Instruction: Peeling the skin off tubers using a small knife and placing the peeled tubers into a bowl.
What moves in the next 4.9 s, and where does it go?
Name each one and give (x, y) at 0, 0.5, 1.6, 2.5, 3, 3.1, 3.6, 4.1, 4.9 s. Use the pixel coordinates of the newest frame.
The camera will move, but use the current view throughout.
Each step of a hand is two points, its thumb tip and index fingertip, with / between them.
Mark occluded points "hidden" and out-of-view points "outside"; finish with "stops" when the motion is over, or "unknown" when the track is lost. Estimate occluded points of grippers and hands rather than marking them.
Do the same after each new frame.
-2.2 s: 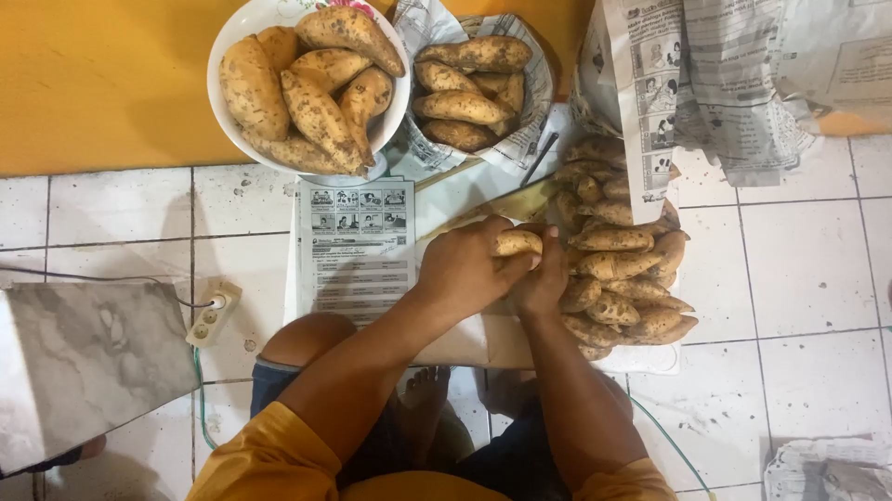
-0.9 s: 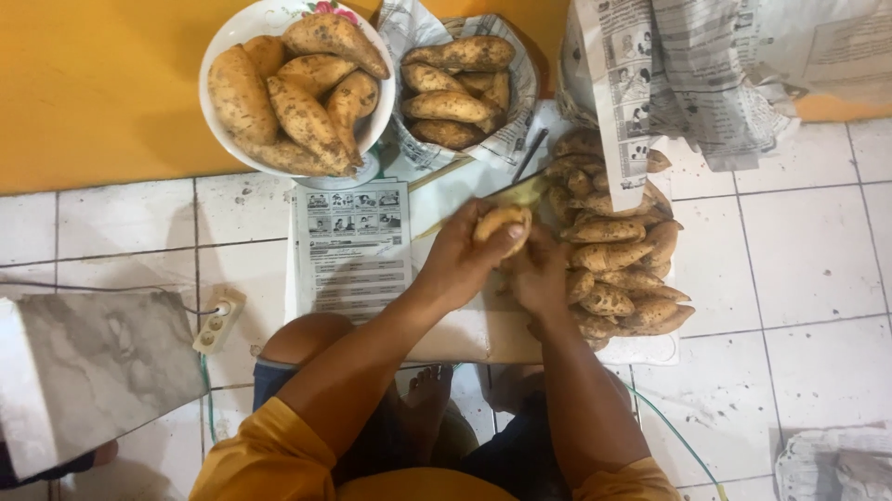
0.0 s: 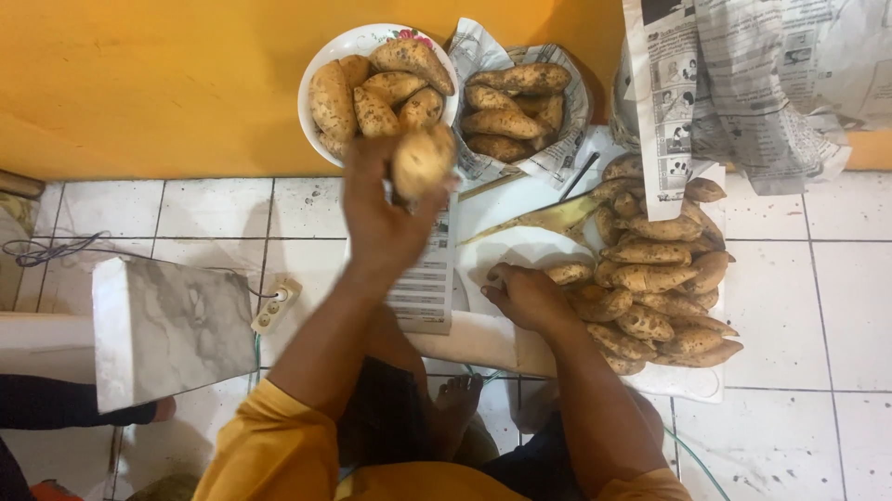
large tan sweet potato: (422, 160) (360, 35) (390, 76) (373, 84) stops
left hand: (446, 171)/(408, 136) (382, 46)/(341, 3) (394, 108)/(400, 46) (392, 249)/(402, 247) (496, 303)/(498, 279) (499, 294)/(500, 268) stops
right hand: (490, 289)/(493, 279) (491, 291)/(493, 274) (489, 288)/(491, 272) (526, 280)/(525, 257) (547, 282)/(537, 264) (541, 275)/(534, 266) (532, 258)/(532, 246) (736, 276)/(733, 273) (671, 263)/(685, 268)

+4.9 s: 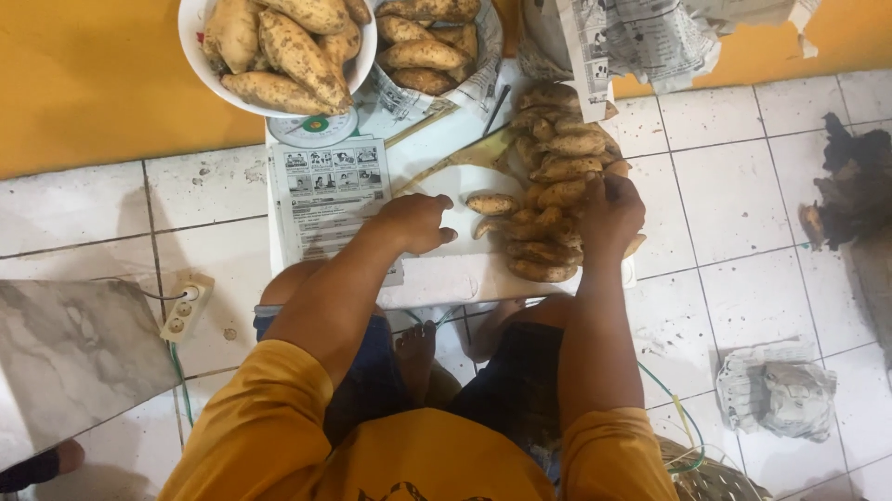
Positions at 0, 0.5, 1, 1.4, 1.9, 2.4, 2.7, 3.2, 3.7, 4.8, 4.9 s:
small tapered sweet potato: (566, 192) (552, 177) (477, 198) (506, 191) (468, 186) (459, 178) (455, 177) (443, 175) (436, 185) (447, 178) (447, 177)
left hand: (449, 232)/(445, 207) (500, 198)/(492, 181) (462, 167)/(474, 175) (487, 198)/(490, 175) (468, 190)/(466, 169) (461, 172)/(457, 154) (459, 183)/(452, 154) (441, 154)/(436, 153) (419, 145)/(423, 144) (441, 151)/(440, 157) (432, 152)/(435, 159)
right hand: (589, 176)/(600, 179) (584, 177)/(595, 171) (473, 223)/(490, 194) (527, 178)/(529, 183) (486, 182)/(479, 166) (470, 198)/(469, 174) (475, 192)/(470, 172) (433, 209)/(455, 166) (460, 200)/(439, 179) (455, 202)/(458, 170) (461, 199)/(456, 173)

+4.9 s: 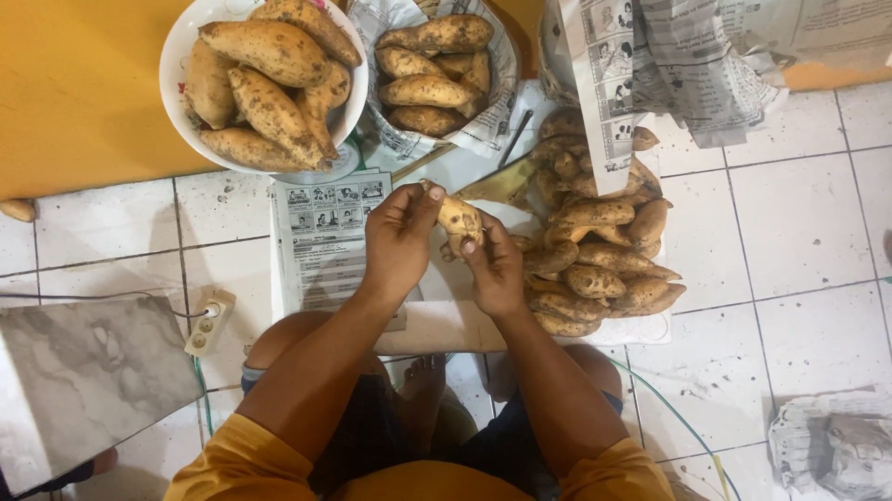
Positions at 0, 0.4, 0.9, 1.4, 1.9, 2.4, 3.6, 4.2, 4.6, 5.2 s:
small tapered sweet potato: (456, 216) (452, 219) (451, 222) (450, 219) (454, 216) (469, 213) (479, 223) (454, 226) (449, 229) (428, 227)
left hand: (435, 194)/(441, 200) (433, 190)/(439, 182) (450, 200)/(449, 184) (452, 201)/(450, 193) (462, 212)/(453, 194) (464, 210)/(463, 191) (480, 255)/(472, 223) (443, 194)/(447, 203) (433, 192)/(446, 204) (451, 200)/(445, 219)
right hand: (471, 242)/(467, 209) (460, 238)/(456, 206) (466, 237)/(445, 224) (471, 238)/(449, 224) (489, 229)/(469, 210) (513, 213)/(479, 217) (503, 211)/(488, 186) (445, 254)/(466, 210) (444, 258)/(455, 238) (429, 264)/(435, 249)

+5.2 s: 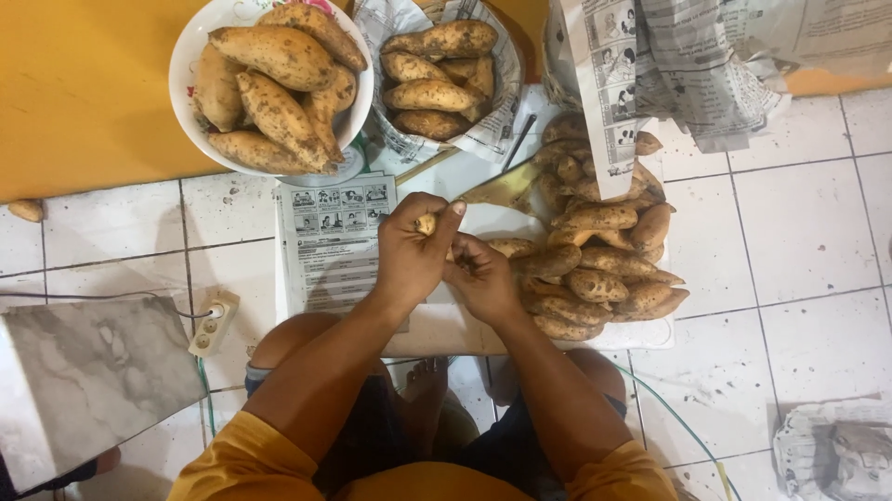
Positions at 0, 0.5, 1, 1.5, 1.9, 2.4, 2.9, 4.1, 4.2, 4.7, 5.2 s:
left hand: (457, 203)/(451, 222) (437, 196)/(442, 219) (421, 191)/(424, 214) (434, 192)/(432, 210) (457, 210)/(448, 200) (467, 215)/(451, 206) (456, 210)/(448, 199) (448, 207)/(445, 199) (444, 204)/(444, 200) (437, 203)/(447, 206) (438, 207)/(452, 211)
right hand: (434, 266)/(440, 252) (457, 260)/(448, 266) (440, 268)/(439, 282) (438, 266)/(444, 259) (451, 272)/(439, 288) (439, 269)/(440, 277) (437, 274)/(449, 247) (434, 275)/(440, 262) (433, 278)/(435, 272) (431, 280)/(446, 292) (429, 281)/(448, 292)

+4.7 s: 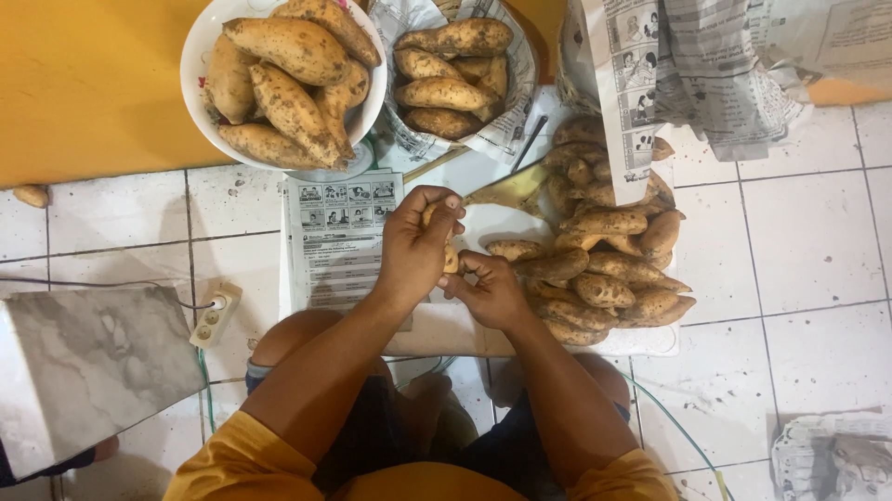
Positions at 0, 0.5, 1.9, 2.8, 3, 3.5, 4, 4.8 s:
small tapered sweet potato: (442, 237) (447, 243) (459, 226) (484, 235) (485, 234) (490, 233) stops
left hand: (448, 201)/(457, 205) (449, 206)/(462, 210) (481, 219)/(481, 207) (488, 262)/(476, 203) (490, 254)/(476, 204) (493, 263)/(479, 204) (495, 260)/(482, 209) (499, 260)/(488, 221)
right hand: (438, 279)/(453, 292) (436, 280)/(454, 291) (451, 275)/(457, 293) (500, 233)/(493, 226) (489, 240)/(484, 226) (503, 231)/(492, 234) (511, 234)/(494, 233) (511, 233)/(492, 231)

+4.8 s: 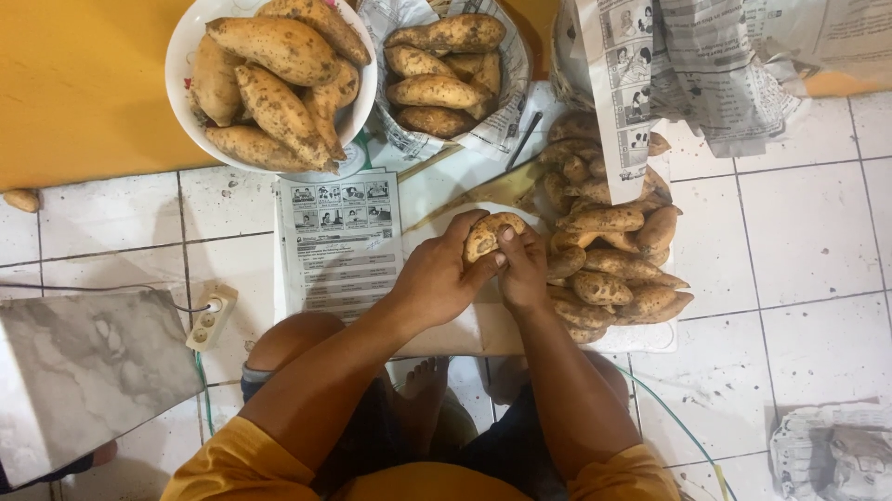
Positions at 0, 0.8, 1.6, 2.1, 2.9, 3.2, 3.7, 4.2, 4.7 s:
right hand: (507, 231)/(488, 229) (521, 213)/(492, 235) (516, 214)/(490, 237) (514, 215)/(492, 240) (516, 214)/(495, 236) (514, 212)/(495, 237) (516, 220)/(494, 236) stops

